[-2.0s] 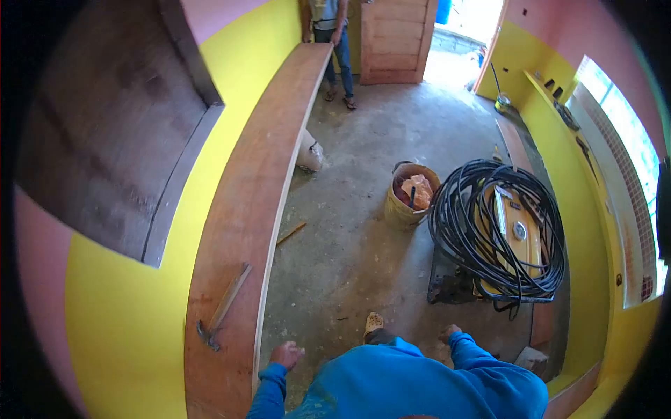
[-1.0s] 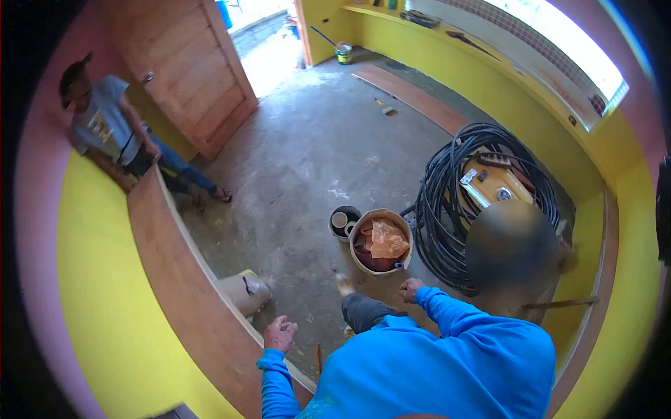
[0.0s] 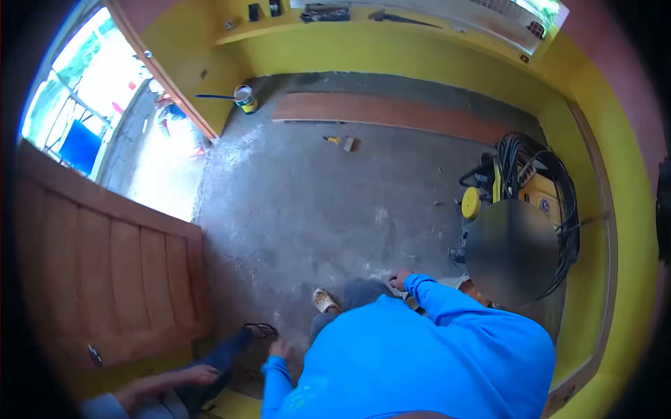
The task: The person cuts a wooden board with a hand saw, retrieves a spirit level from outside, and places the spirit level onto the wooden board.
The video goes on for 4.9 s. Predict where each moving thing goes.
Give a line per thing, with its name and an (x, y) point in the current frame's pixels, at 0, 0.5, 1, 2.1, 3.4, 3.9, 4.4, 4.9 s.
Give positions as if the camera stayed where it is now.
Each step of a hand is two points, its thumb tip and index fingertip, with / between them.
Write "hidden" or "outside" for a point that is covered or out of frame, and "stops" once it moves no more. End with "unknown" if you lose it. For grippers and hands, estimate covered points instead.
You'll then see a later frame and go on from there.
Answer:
hand saw with dark handle: (401, 19) (401, 19) (401, 19) (399, 19) (291, 96) (292, 188) (391, 327) (478, 351)
left hand: (291, 344)/(285, 345) (258, 194)/(259, 196) (263, 119)/(264, 124) (338, 52)/(335, 59) (369, 139)/(372, 150) (366, 172)/(373, 186) (417, 301)/(418, 303) (476, 342)/(483, 338)
right hand: (393, 284)/(390, 282) (382, 214)/(383, 217) (374, 132)/(376, 135) (396, 20)/(396, 13) (302, 85)/(285, 92) (300, 174)/(290, 196) (393, 310)/(408, 330) (385, 396)/(391, 399)

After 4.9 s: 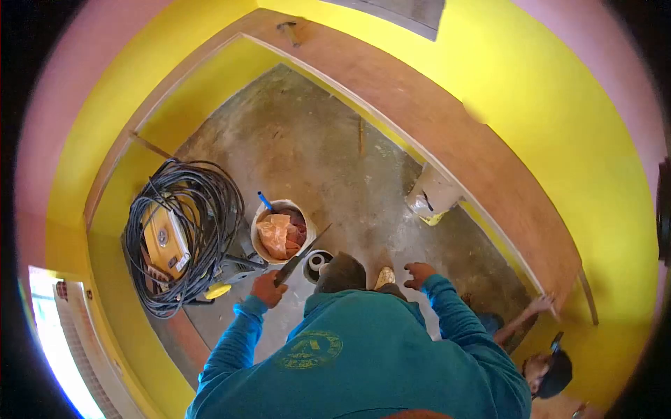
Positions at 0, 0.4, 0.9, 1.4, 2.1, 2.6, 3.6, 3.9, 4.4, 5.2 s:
hand saw with dark handle: (296, 261) (264, 154) (219, 32) (228, 13) (231, 18) stops
left hand: (288, 289)/(280, 277) (255, 188)/(250, 186) (209, 62)/(210, 61) (210, 30)/(218, 29) (224, 14)/(231, 15) (226, 15)/(232, 17) (224, 10)/(230, 12) (224, 13)/(231, 16) stops
right hand: (407, 285)/(408, 269) (376, 189)/(378, 180) (305, 94)/(310, 93) (256, 65)/(261, 65) (222, 106)/(226, 112) (222, 108)/(227, 113) (227, 97)/(230, 102) (223, 110)/(227, 115) (223, 109)/(226, 115) (219, 122)/(222, 128)

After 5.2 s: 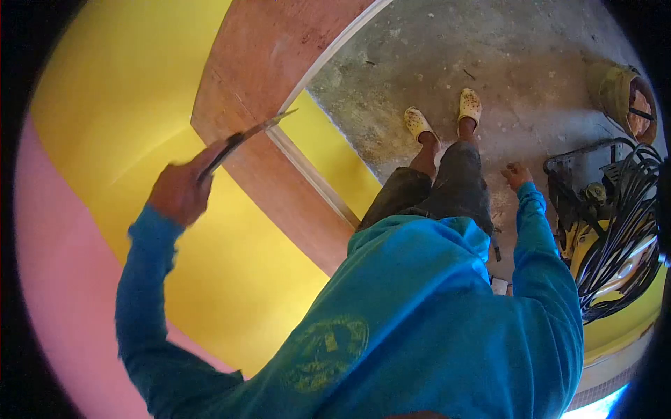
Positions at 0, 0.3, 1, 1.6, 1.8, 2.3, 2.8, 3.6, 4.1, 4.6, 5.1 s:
hand saw with dark handle: (240, 137) (236, 139) (252, 128) (208, 151) (239, 132) (206, 146) (225, 141) (210, 158) (202, 189) (231, 158) (228, 168)
left hand: (212, 177)/(225, 143) (204, 177)/(218, 146) (225, 156)/(240, 129) (199, 172)/(209, 151) (222, 139)/(230, 119) (192, 164)/(198, 139) (214, 151)/(222, 126) (192, 187)/(200, 157) (180, 230)/(189, 180) (204, 188)/(216, 150) (205, 204)/(215, 162)
right hand: (503, 171)/(508, 167) (507, 172)/(510, 167) (456, 152)/(459, 138) (219, 165)/(207, 155) (239, 142)/(231, 135) (220, 155)/(203, 146) (225, 160)/(217, 153) (302, 122)/(297, 95) (197, 211)/(197, 182) (219, 176)/(223, 155) (223, 187)/(223, 171)

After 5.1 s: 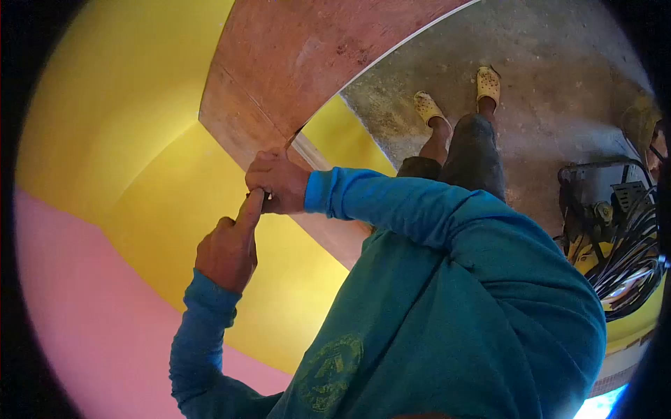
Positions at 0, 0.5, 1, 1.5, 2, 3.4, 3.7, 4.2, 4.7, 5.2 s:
hand saw with dark handle: (265, 193) (263, 175) (263, 181) (260, 183) (260, 179) (258, 175) (259, 180) (259, 174) (262, 179) (277, 172)
left hand: (246, 231)/(254, 193) (259, 206)/(271, 166) (245, 218)/(257, 180) (246, 230)/(261, 191) (245, 226)/(260, 186) (246, 224)/(263, 187) (246, 231)/(260, 192) (251, 222)/(263, 182) (250, 225)/(264, 189) (258, 207)/(273, 172)
right hand: (259, 207)/(259, 195) (268, 180)/(270, 169) (259, 200)/(261, 179) (263, 201)/(259, 190) (265, 191)/(264, 182) (266, 196)/(263, 186) (262, 203)/(256, 193) (268, 193)/(262, 184) (268, 198)/(262, 188) (275, 181)/(272, 169)

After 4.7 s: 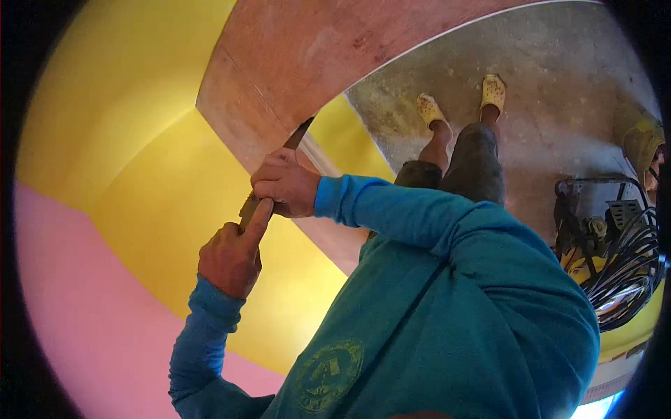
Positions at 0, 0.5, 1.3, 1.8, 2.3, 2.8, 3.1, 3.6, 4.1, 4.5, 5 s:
hand saw with dark handle: (264, 190) (285, 187) (272, 184) (270, 193) (285, 187) (272, 189) (270, 190) (276, 187) (214, 283) (214, 274) (207, 271)
small thin wood offcut: hidden hidden hidden hidden hidden hidden hidden hidden hidden (291, 130) (278, 149)
left hand: (250, 240)/(267, 202) (258, 220)/(277, 183) (251, 231)/(270, 195) (246, 239)/(265, 199) (251, 264)/(269, 225) (243, 241)/(265, 201) (247, 241)/(266, 204) (258, 224)/(278, 190) (214, 348)/(206, 337) (255, 308)/(254, 305) (252, 282)/(257, 275)
right hand: (268, 209)/(263, 198) (276, 189)/(273, 177) (271, 194)/(266, 182) (264, 207)/(262, 197) (271, 226)/(266, 217) (264, 212)/(261, 202) (267, 206)/(263, 196) (272, 199)/(269, 187) (359, 146)/(367, 120) (276, 154)/(280, 133) (256, 139)/(272, 133)

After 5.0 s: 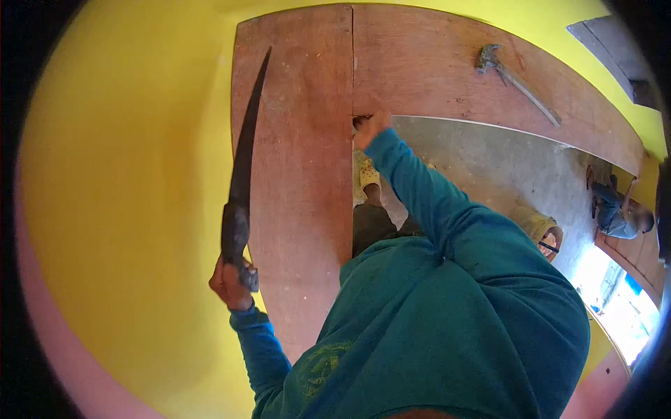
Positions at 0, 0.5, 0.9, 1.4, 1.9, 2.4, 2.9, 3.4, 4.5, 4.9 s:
hand saw with dark handle: (239, 189) (302, 171) (368, 218) (381, 222) (381, 222) hidden hidden hidden hidden hidden
small thin wood offcut: (364, 118) (458, 184) hidden hidden hidden hidden hidden hidden hidden hidden
left hand: (229, 263)/(237, 254) (304, 235)/(292, 215) (354, 249)/(343, 240) (451, 248)/(443, 241) (544, 176)/(538, 166) (597, 178)/(594, 172) (619, 204)/(617, 200) (628, 261)/(627, 260) (623, 273)/(622, 273) (617, 278)/(616, 276)
right hand: (372, 96)/(356, 104) (476, 189)/(468, 183) (475, 279)/(477, 277) (490, 281)/(487, 281) (531, 253)/(528, 253) (575, 239)/(572, 238) (590, 264)/(587, 264) (575, 279)/(573, 277) (597, 300)/(595, 300) (600, 301)/(599, 301)

